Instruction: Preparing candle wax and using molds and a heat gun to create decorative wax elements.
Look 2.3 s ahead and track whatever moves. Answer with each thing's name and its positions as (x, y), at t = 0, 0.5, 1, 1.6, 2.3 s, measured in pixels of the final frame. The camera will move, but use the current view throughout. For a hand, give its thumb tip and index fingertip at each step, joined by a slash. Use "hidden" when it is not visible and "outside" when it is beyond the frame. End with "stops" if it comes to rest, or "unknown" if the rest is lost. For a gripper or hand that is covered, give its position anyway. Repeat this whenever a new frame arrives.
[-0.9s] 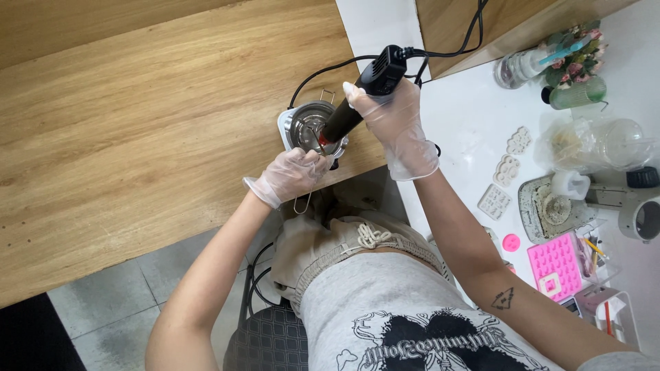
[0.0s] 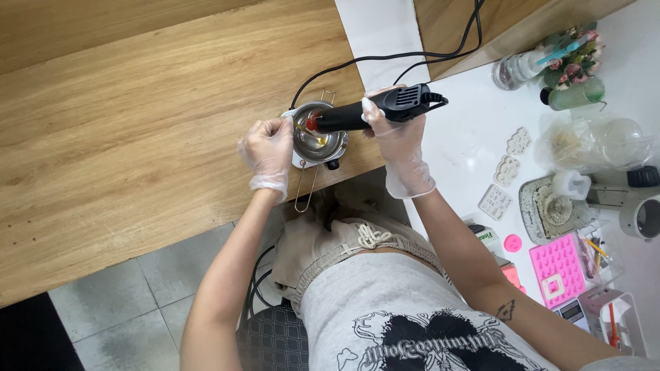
black heat gun: (369, 110) (369, 108) (360, 152) (362, 147) (382, 135)
thin metal stirring spoon: (306, 132) (305, 130) (307, 138) (305, 143) (303, 151)
left hand: (289, 121)/(286, 127) (288, 118)/(285, 126) (302, 134)/(299, 144) (303, 141)/(303, 148) (299, 143)/(297, 145)
right hand: (363, 98)/(373, 100) (365, 97)/(377, 100) (351, 162)/(358, 139) (352, 162)/(359, 136) (370, 134)/(385, 123)

